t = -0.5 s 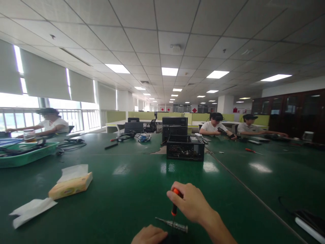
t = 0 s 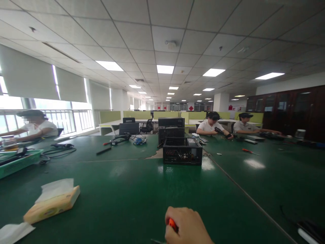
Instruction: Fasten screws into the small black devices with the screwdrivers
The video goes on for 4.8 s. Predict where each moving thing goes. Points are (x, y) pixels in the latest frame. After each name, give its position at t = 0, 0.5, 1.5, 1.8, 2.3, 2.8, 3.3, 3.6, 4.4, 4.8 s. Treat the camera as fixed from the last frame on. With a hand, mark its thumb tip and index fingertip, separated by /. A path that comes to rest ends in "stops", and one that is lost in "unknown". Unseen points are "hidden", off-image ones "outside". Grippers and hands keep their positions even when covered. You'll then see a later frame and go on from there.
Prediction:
orange and black screwdriver: (173, 226) (178, 239) (178, 232) (177, 231) (177, 229) (178, 226) (180, 227) (180, 224) (172, 234) (172, 236)
right hand: (169, 229)/(166, 233) (173, 221)/(175, 222) (176, 214)/(172, 210) (175, 215)/(170, 209) (175, 214)/(173, 209) (176, 211)/(171, 203) (179, 210)/(174, 204) (178, 213)/(173, 202) (171, 223)/(166, 213) (172, 223)/(166, 215)

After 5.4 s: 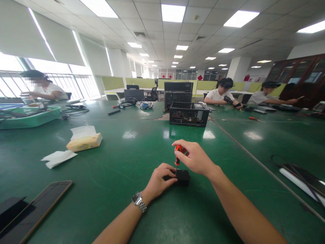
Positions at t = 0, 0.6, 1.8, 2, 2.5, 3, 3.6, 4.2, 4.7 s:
right hand: (178, 152)/(172, 148) (179, 157)/(172, 152) (177, 151)/(173, 146) (177, 152)/(174, 148) (182, 153)/(178, 143) (179, 155)/(175, 145) (180, 154)/(175, 144) (178, 155)/(173, 145) (179, 157)/(172, 149)

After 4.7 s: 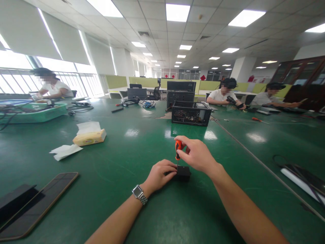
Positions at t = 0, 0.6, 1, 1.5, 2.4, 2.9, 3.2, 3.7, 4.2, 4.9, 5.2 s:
orange and black screwdriver: (178, 154) (179, 153) (185, 153) (181, 154) hidden (193, 155) hidden (200, 157) (207, 158) (193, 152) hidden
right hand: (180, 152)/(174, 144) (180, 150)/(175, 143) (182, 150)/(176, 143) (177, 150)/(175, 146) (178, 148)/(177, 149) (175, 144)/(176, 150) (177, 147)/(174, 150) (179, 149)/(171, 143) (180, 148)/(171, 145) (176, 148)/(173, 148) (174, 152)/(172, 153)

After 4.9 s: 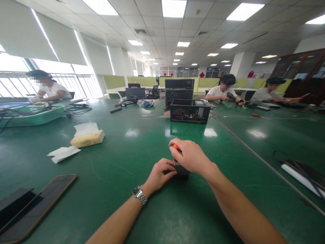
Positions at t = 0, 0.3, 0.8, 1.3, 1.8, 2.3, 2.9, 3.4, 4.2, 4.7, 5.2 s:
orange and black screwdriver: (175, 156) (174, 153) (198, 158) (181, 160) (190, 156) stops
silver screwdriver: hidden hidden hidden hidden hidden (180, 154) (191, 154) (193, 158) (197, 164) stops
left hand: (176, 173)/(176, 174) (176, 173)/(176, 174) (177, 174)/(178, 170) (176, 175)/(177, 170) (178, 181)/(179, 170) (179, 182)/(188, 172) (179, 177)/(184, 173) (182, 177)/(180, 174) (177, 173)/(178, 174) (178, 173)/(179, 174) (180, 178)/(182, 172)
right hand: (173, 148)/(170, 148) (171, 152)/(169, 153) (187, 146)/(185, 145) (173, 164)/(173, 160) (175, 166)/(176, 165) (178, 148)/(176, 147) (187, 156)/(184, 156) (187, 160)/(189, 162) (187, 161)/(193, 172) (189, 164)/(198, 171) (188, 163)/(197, 169)

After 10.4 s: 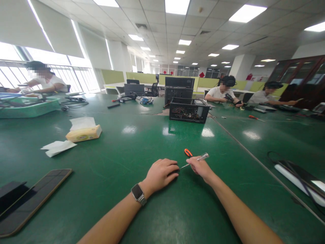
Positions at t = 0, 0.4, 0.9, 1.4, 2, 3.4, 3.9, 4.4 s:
silver screwdriver: (196, 160) (196, 160) (196, 161) (197, 160) (194, 163) (186, 168) (184, 168) (183, 168)

